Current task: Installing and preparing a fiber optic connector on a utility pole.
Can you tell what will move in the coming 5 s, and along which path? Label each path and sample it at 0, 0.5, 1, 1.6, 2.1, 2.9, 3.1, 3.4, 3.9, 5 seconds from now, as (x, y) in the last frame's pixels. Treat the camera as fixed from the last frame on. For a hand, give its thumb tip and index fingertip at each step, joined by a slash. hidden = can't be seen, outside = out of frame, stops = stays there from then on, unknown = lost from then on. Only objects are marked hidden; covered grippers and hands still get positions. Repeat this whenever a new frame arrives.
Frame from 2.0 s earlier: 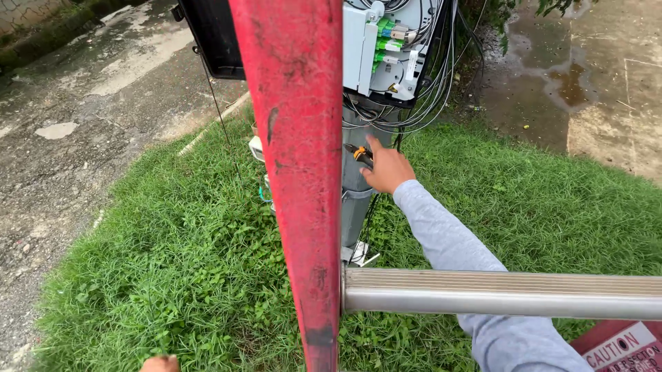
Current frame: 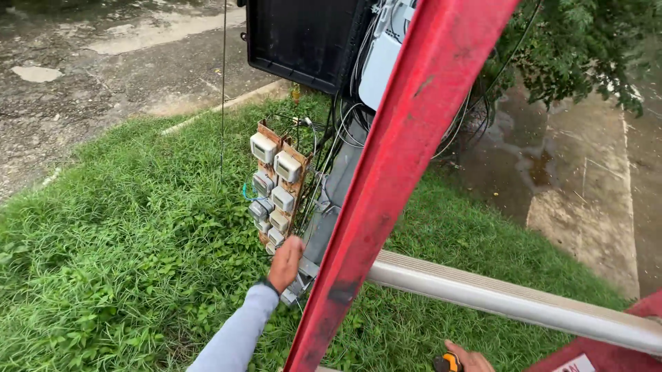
thin black fiber optic cable: (307, 212) (254, 295) (257, 338) (264, 349) (281, 346) outside outside outside outside outside
left hand: (295, 236)/(300, 244) (251, 317)/(261, 310) (256, 326)/(277, 314) (268, 340)/(290, 328) (284, 336)/(305, 323) outside outside outside outside outside

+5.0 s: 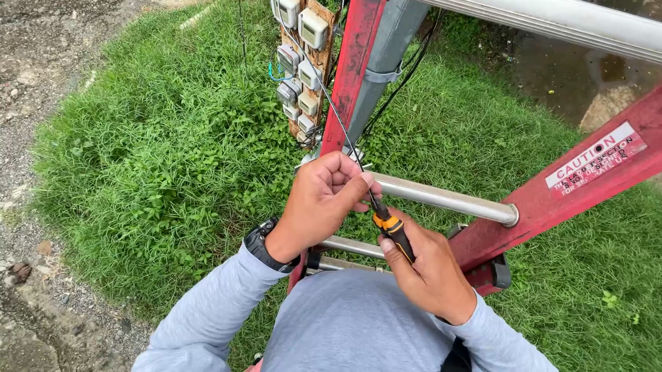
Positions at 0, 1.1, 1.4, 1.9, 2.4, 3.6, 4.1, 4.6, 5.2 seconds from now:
orange and black cutting pliers: (391, 227) (393, 227) (390, 233) (399, 191) (387, 200) (383, 204) (392, 191) (389, 182) (372, 203)
thin black fiber optic cable: (363, 172) (365, 169) (348, 172) (342, 191) (348, 193) (341, 188) (341, 185) (337, 188) (320, 182)
left hand: (367, 179)/(363, 181) (370, 178)/(361, 174) (352, 204)/(370, 188) (346, 194)/(346, 184) (347, 198)/(346, 192) (308, 188)/(309, 187) (339, 192)/(338, 189) (327, 197)/(334, 199) (331, 188)/(326, 181)
right hand: (384, 243)/(382, 208) (386, 243)/(382, 223) (382, 247)/(377, 238) (392, 195)/(384, 167) (359, 192)/(355, 190) (385, 176)/(379, 179) (379, 174)/(376, 173) (369, 178)/(357, 159) (343, 189)/(349, 184)

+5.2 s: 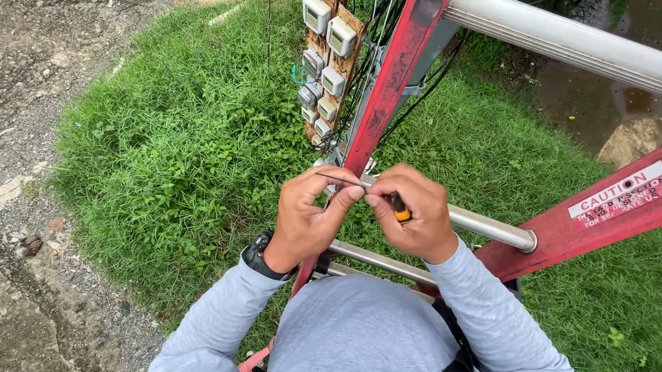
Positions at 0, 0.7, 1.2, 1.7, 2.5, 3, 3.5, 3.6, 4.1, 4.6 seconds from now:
orange and black cutting pliers: (399, 209) (457, 270) (450, 228) (450, 229) (444, 227) (449, 224) (513, 237) (581, 267) (498, 358) (455, 350)
thin black fiber optic cable: (350, 183) (387, 181) (411, 193) (407, 192) (405, 193) (406, 191) (423, 195) (422, 195) (404, 199) (410, 188)
left hand: (361, 191)/(356, 183) (395, 185)/(392, 179) (400, 195)/(405, 186) (400, 198)/(408, 187) (403, 196)/(406, 186) (403, 197)/(407, 188) (422, 202)/(425, 195) (422, 201)/(426, 192) (404, 204)/(404, 196) (408, 194)/(403, 187)
right hand: (371, 192)/(378, 188) (417, 287)/(402, 256) (410, 241)/(395, 229) (408, 236)/(399, 227) (407, 235)/(397, 223) (408, 236)/(408, 230) (455, 242)/(449, 219) (488, 262)/(482, 243) (431, 362)/(430, 348) (414, 359)/(411, 340)

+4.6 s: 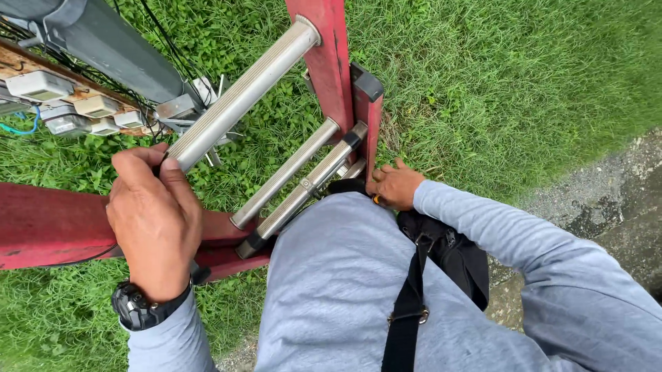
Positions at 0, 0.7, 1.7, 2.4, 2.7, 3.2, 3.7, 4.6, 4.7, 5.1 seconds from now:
orange and black cutting pliers: (376, 198) (352, 217) hidden hidden hidden hidden hidden hidden hidden hidden
thin black fiber optic cable: (163, 158) (173, 173) (184, 195) (184, 161) (186, 153) (198, 174) (80, 263) (62, 290) (65, 260) outside
black zippered sling bag: (453, 258) (441, 233) (251, 246) (246, 234) (258, 227) (258, 227) (269, 217) stops
small orange plastic fiber stripping tool: hidden hidden hidden hidden hidden (233, 224) (139, 237) (5, 313) outside outside
left hand: (171, 164)/(155, 167) (180, 173)/(168, 172) (217, 214)/(177, 190) (217, 192)/(179, 160) (206, 179)/(173, 151) (220, 191)/(191, 171) (139, 260)/(113, 217) outside outside outside
right hand: (385, 201)/(371, 192) (473, 255)/(479, 246) (305, 244)/(278, 238) (273, 266)/(258, 251) (249, 202)/(248, 193) (240, 229)/(233, 219) (175, 221)/(148, 200) (86, 290)/(39, 275) (97, 263)/(80, 255) outside

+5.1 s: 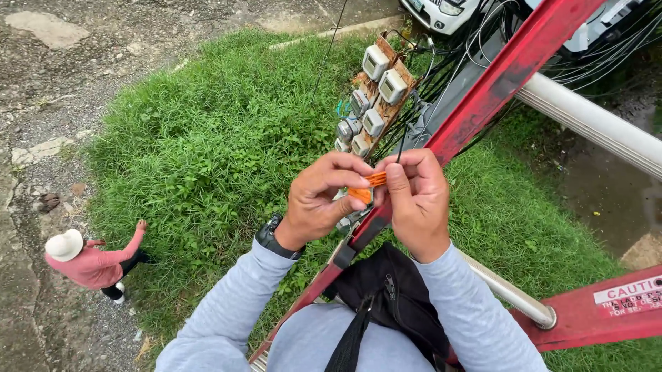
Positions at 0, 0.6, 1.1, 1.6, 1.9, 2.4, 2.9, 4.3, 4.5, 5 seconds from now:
thin black fiber optic cable: (400, 153) (399, 166) (422, 169) (385, 209) (370, 206) (372, 198) (372, 196) (374, 191) stops
small orange plastic fiber stripping tool: (368, 186) (378, 172) (395, 174) (331, 161) (338, 163) (348, 164) (353, 169) (357, 170) (353, 166) (291, 120)
left hand: (363, 205)/(363, 182) (360, 173)/(373, 161) (379, 183)/(390, 176) (309, 154)/(334, 142) (313, 155)/(339, 141) (326, 157)/(352, 143) (332, 161)/(356, 148) (352, 164)/(362, 151) (350, 160)/(359, 147) (296, 118)/(304, 109)
right hand: (394, 167)/(392, 166) (388, 180)/(394, 181) (406, 183)/(416, 184) (392, 219)/(391, 212) (380, 219)/(378, 221) (382, 212)/(380, 215) (381, 207)/(378, 209) (380, 199)/(381, 204) (379, 201)/(380, 206) (385, 206)/(383, 208)

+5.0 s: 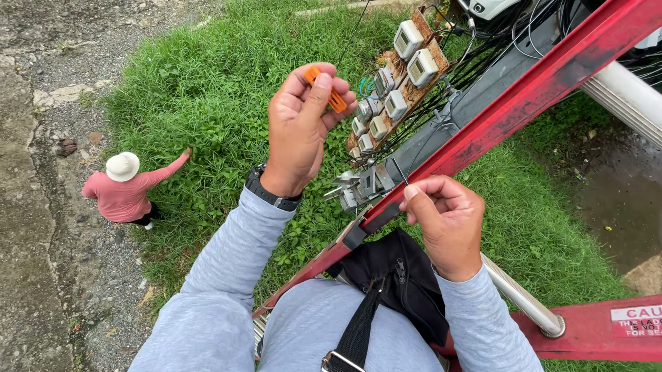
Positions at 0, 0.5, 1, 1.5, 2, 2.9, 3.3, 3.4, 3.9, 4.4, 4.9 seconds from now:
thin black fiber optic cable: (402, 176) (399, 177) (401, 173) (452, 162) (404, 194) (442, 242) (432, 213) (424, 221) (419, 269) (419, 271) (403, 254)
black zippered sling bag: (395, 280) (395, 280) (395, 280) (395, 280) (395, 280) (395, 280) (395, 280) (419, 262) (433, 273) (437, 268) (442, 277)
small orange plastic fiber stripping tool: (326, 90) (358, 164) (294, 127) hidden hidden hidden hidden hidden hidden hidden hidden
left hand: (331, 88)/(340, 80) (390, 157)/(395, 160) (329, 117)/(338, 117) (454, 339)/(456, 332) (416, 313)/(423, 298) (443, 238)/(446, 208) (429, 219)/(428, 210) (430, 223)/(428, 215) (417, 274)/(442, 267) (420, 273)/(433, 271) (416, 257)/(425, 254)
right hand: (410, 192)/(407, 194) (403, 188)/(404, 190) (410, 189)/(410, 191) (442, 178)/(445, 185) (408, 201)/(415, 194) (444, 247)/(455, 240) (407, 274)/(417, 263) (409, 272)/(415, 264) (439, 277)/(443, 273) (434, 291)/(440, 285) (481, 359)/(478, 334)

